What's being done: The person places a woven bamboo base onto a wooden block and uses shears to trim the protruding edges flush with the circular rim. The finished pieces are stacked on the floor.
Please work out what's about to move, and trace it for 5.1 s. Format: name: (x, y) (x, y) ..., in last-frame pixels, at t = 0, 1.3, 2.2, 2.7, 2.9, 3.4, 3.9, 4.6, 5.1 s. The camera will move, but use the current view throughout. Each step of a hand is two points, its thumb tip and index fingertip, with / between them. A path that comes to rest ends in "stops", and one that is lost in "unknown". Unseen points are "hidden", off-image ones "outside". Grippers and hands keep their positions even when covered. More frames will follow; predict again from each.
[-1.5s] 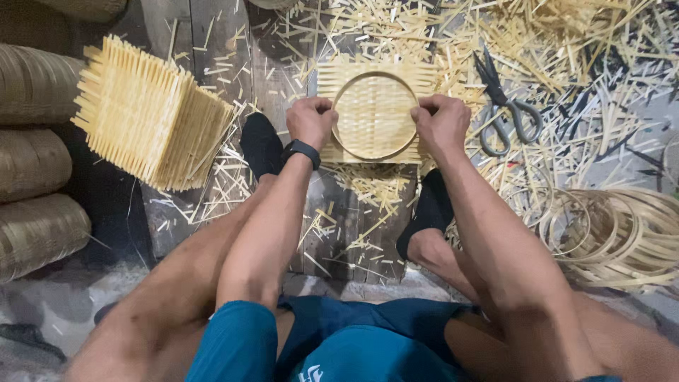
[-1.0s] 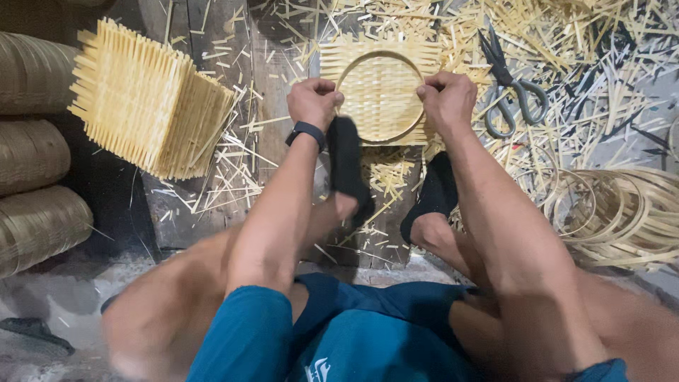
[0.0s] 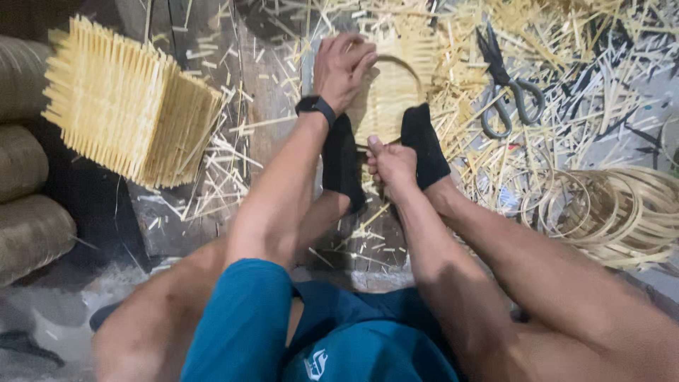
black metal shears: (502, 83) (502, 83) (502, 83) (502, 83) (502, 83) (508, 78) (526, 85) (461, 89) (460, 85)
round dark wooden block: hidden hidden hidden hidden (380, 94) (381, 83) (390, 66) (403, 88) (405, 85)
woven bamboo base: (390, 93) (378, 83) (382, 85) (382, 85) (390, 88) (438, 54) (469, 44) (421, 28) (437, 19)
thin bamboo ring: (382, 101) (377, 90) (375, 94) (381, 91) (380, 89) (380, 83) (387, 64) (398, 89) (400, 84)
left hand: (375, 56)/(373, 47) (370, 38)/(367, 42) (340, 63)/(330, 62) (354, 50)/(337, 30) (386, 63)/(382, 32) (363, 116)/(351, 88) (405, 98)/(372, 44) (404, 123)/(403, 60) (393, 119)/(417, 56)
right hand: (370, 138)/(370, 157) (385, 39)/(386, 46) (351, 46)/(369, 50) outside (565, 60)/(579, 58) (503, 121)/(527, 103) (497, 114)/(514, 123) (467, 107)/(491, 92) (465, 104)/(492, 92)

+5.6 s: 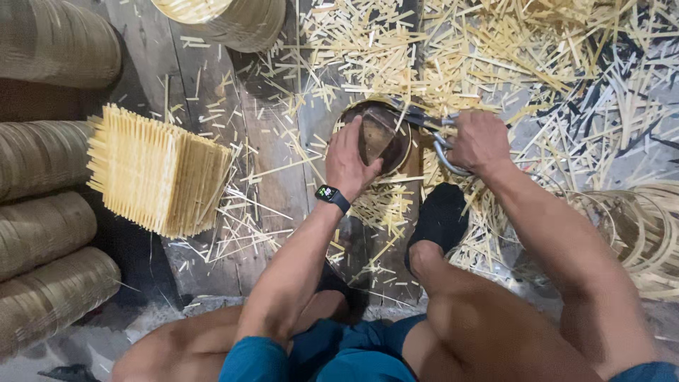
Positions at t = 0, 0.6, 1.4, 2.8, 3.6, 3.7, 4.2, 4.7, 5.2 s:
black metal shears: (433, 125) (439, 129) (437, 123) (441, 119) (510, 106) stops
round dark wooden block: (378, 138) (380, 144) (379, 141) (384, 140) (396, 160) (395, 157) (397, 157) (395, 146) (411, 150)
woven bamboo base: (371, 102) (362, 110) (363, 105) (416, 129) hidden hidden hidden hidden (399, 124)
thin bamboo ring: (375, 138) (376, 143) (376, 140) (381, 140) (397, 157) (396, 155) (399, 156) (395, 146) (396, 131)
left hand: (377, 163)/(357, 116) (362, 161)/(378, 123) (379, 170)/(377, 118) (390, 175)/(399, 134) (395, 122)/(391, 118) (388, 118)/(382, 113) (364, 155)/(358, 153) (377, 169)/(382, 173) (384, 144)/(380, 129)
right hand: (446, 142)/(469, 134) (450, 145)/(474, 130) (448, 140)/(472, 133) (458, 133)/(475, 130) (427, 141)/(431, 144) (428, 145)/(432, 148) (432, 165)/(433, 170) (418, 164)/(420, 170) (392, 164)/(424, 139)

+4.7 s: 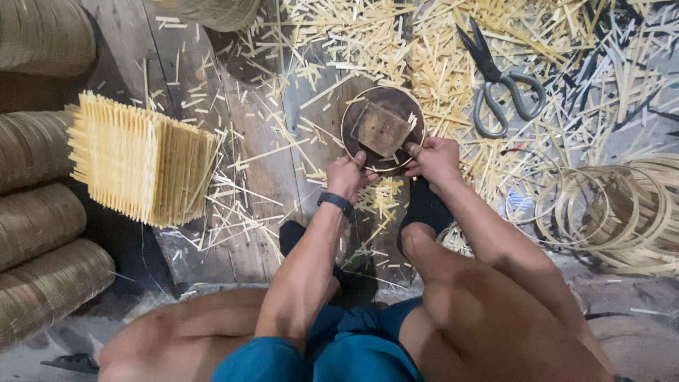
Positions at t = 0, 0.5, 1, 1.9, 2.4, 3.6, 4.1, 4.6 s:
round dark wooden block: (383, 128) (397, 133) (469, 103) (474, 111) (473, 113) (364, 134) stops
woven bamboo base: hidden (379, 105) (351, 122) outside outside hidden hidden hidden
thin bamboo ring: (383, 128) (381, 113) (351, 122) outside outside hidden hidden hidden
woven bamboo base: hidden hidden hidden hidden hidden (112, 146) (177, 122) (153, 116)
bunch of woven bamboo mats: (117, 156) (117, 156) (117, 156) (117, 156) (117, 156) (125, 154) (189, 128) (199, 127)
left hand: (365, 153)/(370, 157) (368, 127)/(365, 111) (308, 107)/(309, 108) outside (197, 7)/outside (184, 162)/(165, 151) (237, 157)/(230, 147) (195, 122)/(201, 120)
right hand: (407, 146)/(409, 153) (378, 147)/(411, 121) (460, 115)/(501, 92) (461, 121)/(504, 92) (464, 122)/(509, 92) (412, 147)/(411, 162) (416, 149)/(411, 157) (420, 143)/(411, 152)

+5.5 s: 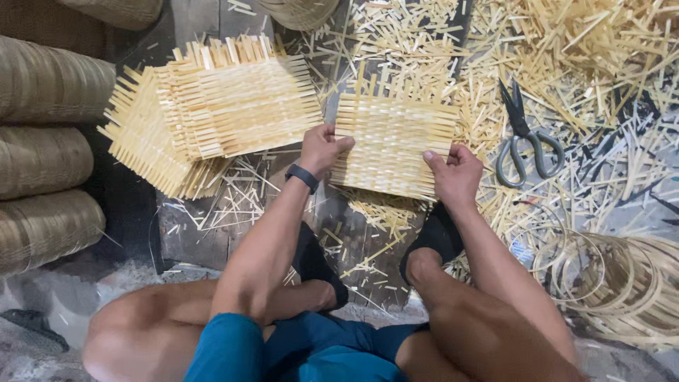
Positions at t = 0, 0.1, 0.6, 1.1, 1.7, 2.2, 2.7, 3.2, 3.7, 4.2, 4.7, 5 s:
thin bamboo ring: hidden hidden (591, 280) (529, 153) (482, 241) (425, 159) (401, 163) (399, 148) (397, 151) (401, 154) stops
left hand: (352, 140)/(347, 133) (352, 142)/(344, 134) (335, 129)/(308, 105) (493, 176)/(498, 154) (431, 132)/(470, 186) (350, 98)/(368, 127) (353, 87)/(347, 118) (360, 134)/(356, 130) (358, 143)/(353, 137) (360, 144)/(354, 138) (359, 145)/(354, 141) (364, 138)/(355, 128)
right hand: (428, 155)/(435, 153) (429, 154)/(436, 151) (567, 240)/(584, 234) (559, 173)/(552, 159) (499, 146)/(500, 141) (513, 113)/(491, 129) (466, 101)/(462, 142) (439, 150)/(446, 148) (439, 154)/(446, 149) (440, 155)/(448, 151) (438, 158)/(444, 155) (429, 164)/(432, 182)

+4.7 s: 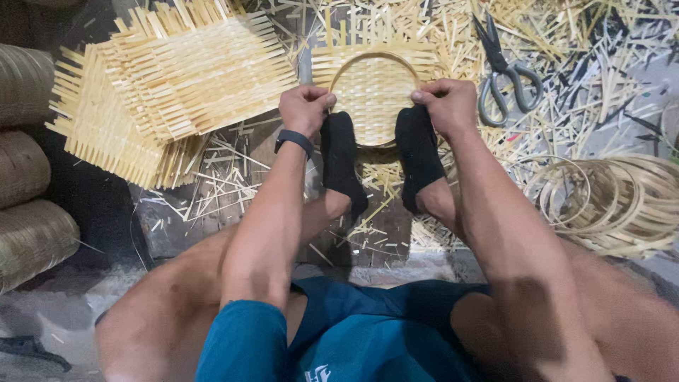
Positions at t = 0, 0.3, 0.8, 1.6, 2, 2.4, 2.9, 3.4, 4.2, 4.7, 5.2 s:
woven bamboo base: (375, 93) (375, 93) (375, 93) (375, 93) (375, 93) (375, 93) (381, 105) (377, 105) (366, 95) (383, 72) (372, 81)
thin bamboo ring: (375, 99) (376, 102) (377, 104) (377, 103) (374, 110) (372, 112) (373, 112) (378, 103) (366, 90) (376, 84) (370, 83)
left hand: (333, 97)/(327, 94) (336, 87)/(326, 77) (355, 61)/(347, 55) (332, 98)/(328, 92) (364, 64)/(363, 57) (360, 65)/(360, 59) (362, 60)/(361, 57) (372, 56)/(369, 59) (331, 77)/(334, 84) (368, 64)/(359, 42) (367, 59)/(360, 43)
right hand: (415, 96)/(420, 92) (406, 102)/(412, 121) (382, 144)/(381, 162) (421, 81)/(429, 83) (366, 155)/(371, 159) (365, 152)/(368, 153) (363, 150)/(369, 162) (397, 48)/(400, 58) (335, 45)/(360, 48) (361, 139)/(356, 89) (418, 131)/(416, 99)

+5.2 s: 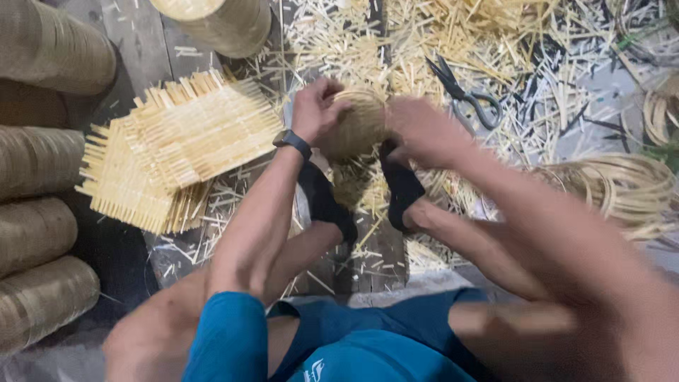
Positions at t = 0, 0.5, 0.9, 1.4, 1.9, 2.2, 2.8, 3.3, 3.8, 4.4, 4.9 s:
black metal shears: (462, 95) (463, 86) (463, 90) (469, 114) (417, 122) (416, 115) (427, 108) (430, 108) (418, 104) (426, 105) (426, 107)
round dark wooden block: hidden (362, 133) (368, 137) (374, 113) (370, 123) (376, 126) (377, 120) (380, 124) (378, 120) (376, 121) (370, 118)
woven bamboo base: (353, 123) (386, 108) (393, 107) (342, 89) (359, 90) (364, 90) (367, 83) (364, 89) (365, 85) (362, 85) (372, 79)
thin bamboo ring: (353, 125) (363, 134) (367, 138) (372, 112) (369, 125) (374, 126) (376, 120) (377, 123) (376, 119) (373, 121) (369, 117)
left hand: (347, 106)/(340, 94) (357, 158)/(342, 144) (388, 149)/(350, 118) (379, 141)/(368, 108) (380, 151)/(370, 115) (378, 154)/(375, 116) (387, 151)/(373, 112) (383, 153)/(376, 110) (392, 140)/(379, 106) (377, 145)/(369, 97) (390, 137)/(364, 95)
right hand: (399, 159)/(392, 132) (467, 131)/(480, 108) (464, 133)/(485, 111) (458, 142)/(474, 137) (425, 136)/(445, 125) (427, 129)/(447, 115) (445, 120)/(457, 115) (440, 115)/(458, 107) (429, 123)/(449, 103) (437, 119)/(454, 109) (437, 121)/(454, 109)

